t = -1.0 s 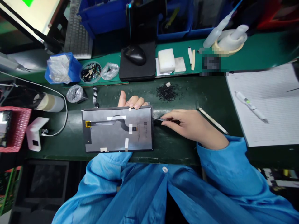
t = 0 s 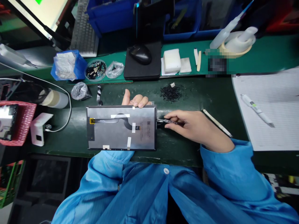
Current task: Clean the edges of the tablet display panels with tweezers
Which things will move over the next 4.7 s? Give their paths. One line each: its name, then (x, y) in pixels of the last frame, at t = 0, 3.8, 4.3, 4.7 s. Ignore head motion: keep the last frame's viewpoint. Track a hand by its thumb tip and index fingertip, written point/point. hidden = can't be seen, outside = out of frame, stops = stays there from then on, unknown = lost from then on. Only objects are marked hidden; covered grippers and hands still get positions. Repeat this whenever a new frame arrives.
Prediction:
metal tweezers: (169, 122) hidden hidden (161, 125)

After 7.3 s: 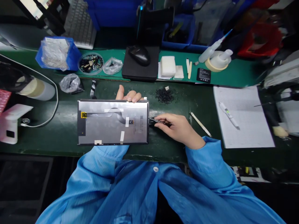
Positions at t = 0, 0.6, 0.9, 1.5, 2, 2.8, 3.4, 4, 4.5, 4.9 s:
left hand: (121, 87)/(129, 96) (122, 86)/(130, 94) (121, 85)/(129, 99) (121, 86)/(128, 102) (121, 85)/(128, 102) stops

